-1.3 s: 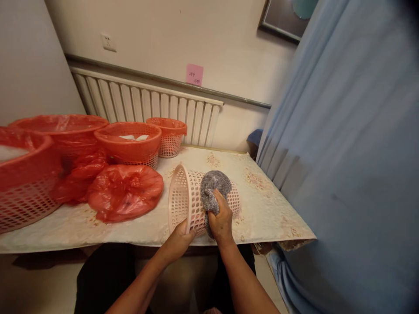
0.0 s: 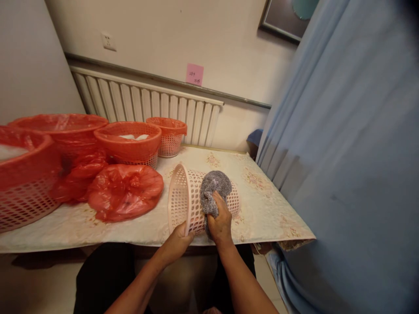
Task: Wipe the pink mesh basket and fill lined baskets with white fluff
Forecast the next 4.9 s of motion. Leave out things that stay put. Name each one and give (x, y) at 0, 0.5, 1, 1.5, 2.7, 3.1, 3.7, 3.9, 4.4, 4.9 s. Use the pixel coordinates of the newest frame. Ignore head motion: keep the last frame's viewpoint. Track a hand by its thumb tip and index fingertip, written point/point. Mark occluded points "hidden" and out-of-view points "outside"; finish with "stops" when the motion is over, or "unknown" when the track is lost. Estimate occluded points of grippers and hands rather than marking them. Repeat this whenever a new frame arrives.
gray cleaning cloth: (214, 189) (233, 191) (223, 200) (202, 186) (237, 194) (206, 194) (200, 181) (203, 185) (238, 195) (205, 191)
left hand: (199, 232)/(206, 220) (201, 228)/(207, 219) (202, 226)/(208, 217) (197, 232)/(205, 222) (204, 229)/(209, 217) (199, 231)/(207, 217) (201, 235)/(207, 223) (204, 222)/(207, 207) (201, 231)/(209, 216) (198, 228)/(205, 216)
right hand: (212, 211)/(210, 194) (232, 199)/(234, 188) (216, 220)/(221, 204) (198, 208)/(195, 188) (237, 199)/(240, 190) (201, 224)/(199, 201) (198, 196)/(197, 180) (203, 201)/(200, 184) (239, 201)/(241, 191) (200, 220)/(197, 197)

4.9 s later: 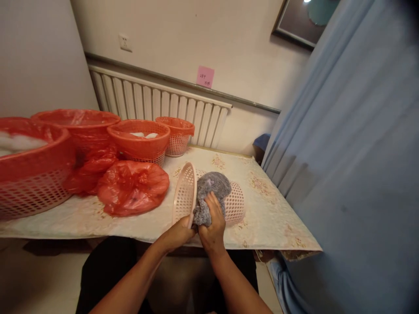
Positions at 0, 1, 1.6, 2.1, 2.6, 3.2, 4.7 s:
pink mesh basket: (206, 200) (207, 202) (206, 203) (205, 204) (206, 203) (206, 201) (198, 191)
gray cleaning cloth: (211, 192) (243, 197) (205, 185) (205, 182) (227, 189) (224, 197) (201, 175)
left hand: (203, 229)/(210, 217) (197, 240)/(210, 230) (188, 245)/(207, 230) (200, 241)/(211, 224) (205, 228)/(211, 209) (202, 231)/(210, 217) (197, 212)/(202, 202)
right hand: (205, 221)/(204, 198) (242, 202)/(246, 193) (202, 211)/(200, 189) (204, 197)/(203, 179) (229, 195)/(229, 184) (217, 223)/(221, 202) (198, 191)/(198, 175)

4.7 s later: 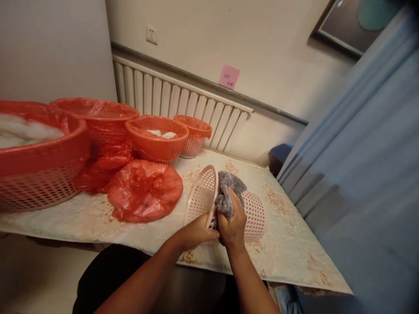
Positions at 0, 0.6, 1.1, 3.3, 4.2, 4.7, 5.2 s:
pink mesh basket: (224, 209) (229, 215) (232, 221) (234, 218) (227, 210) (225, 210) (223, 209)
gray cleaning cloth: (228, 190) (243, 199) (262, 221) (265, 216) (263, 209) (260, 208) (257, 204)
left hand: (223, 237)/(227, 223) (229, 249)/(234, 232) (231, 268)/(239, 240) (228, 250)/(223, 234) (221, 238)/(216, 224) unknown
right hand: (223, 210)/(225, 190) (243, 211)/(245, 195) (255, 236)/(263, 221) (258, 227)/(266, 214) (254, 219)/(263, 208) (251, 217)/(260, 207) (249, 214)/(257, 204)

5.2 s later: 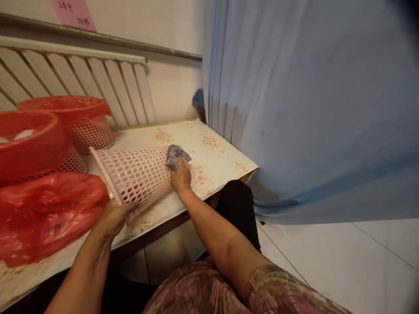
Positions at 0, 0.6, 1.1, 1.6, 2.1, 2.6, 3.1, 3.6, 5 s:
pink mesh basket: (136, 180) (137, 177) (138, 177) (138, 173) (140, 173) (147, 169) (145, 170) (149, 169) (149, 168)
gray cleaning cloth: (175, 157) (169, 160) (127, 166) (158, 151) (163, 150) (129, 158) (170, 149) (149, 152) (141, 156)
left hand: (142, 203)/(138, 196) (137, 202)/(140, 191) (139, 205)/(142, 190) (142, 201)/(140, 196) (132, 183)/(132, 174) (141, 187)/(142, 174) (149, 195)/(150, 185) (144, 184)/(143, 171) (154, 183)/(151, 170)
right hand: (172, 168)/(175, 157) (169, 181)/(165, 164) (133, 191)/(115, 172) (162, 153)/(158, 148) (166, 154)/(162, 148) (137, 176)/(120, 160) (175, 150)/(172, 147) (154, 164)/(148, 152) (151, 168)/(139, 153)

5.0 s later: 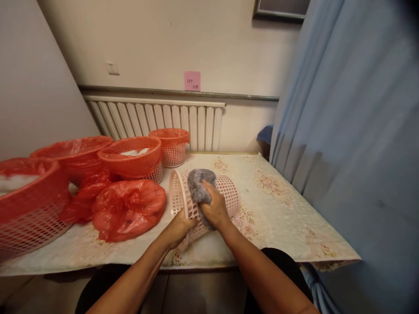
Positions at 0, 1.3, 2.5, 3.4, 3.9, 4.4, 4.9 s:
gray cleaning cloth: (200, 187) (208, 184) (204, 185) (233, 185) (194, 189) (231, 184) (227, 184)
left hand: (202, 221)/(203, 203) (205, 222)/(207, 207) (213, 220)/(213, 205) (205, 242)/(209, 221) (207, 230)/(208, 213) (199, 251)/(208, 231) (207, 222)/(207, 205)
right hand: (204, 202)/(199, 184) (211, 196)/(207, 181) (207, 200)/(204, 183) (236, 185)/(235, 182) (198, 210)/(192, 190) (233, 186)/(232, 180) (228, 188)/(228, 180)

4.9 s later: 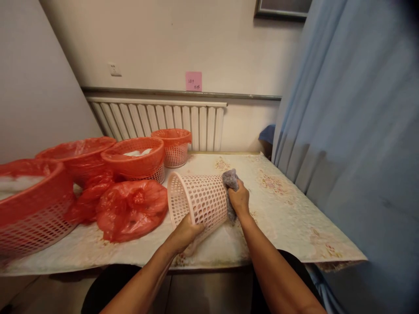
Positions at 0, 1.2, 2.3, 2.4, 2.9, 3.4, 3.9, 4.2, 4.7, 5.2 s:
gray cleaning cloth: (230, 184) (234, 186) (227, 187) (229, 187) (202, 191) (216, 186) (230, 187) (197, 191) (231, 184) (224, 184)
left hand: (211, 221)/(211, 205) (205, 229)/(208, 210) (203, 219)/(206, 206) (204, 220)/(207, 207) (203, 243)/(216, 230) (200, 243)/(210, 224) (204, 233)/(211, 220) (200, 243)/(211, 229) (196, 262)/(211, 242) (207, 222)/(211, 205)
right hand: (231, 187)/(231, 180) (236, 188)/(236, 183) (228, 191)/(229, 182) (230, 191)/(231, 183) (206, 207)/(202, 189) (218, 196)/(217, 184) (233, 189)/(233, 184) (202, 210)/(198, 192) (233, 188)/(231, 180) (225, 192)/(223, 181)

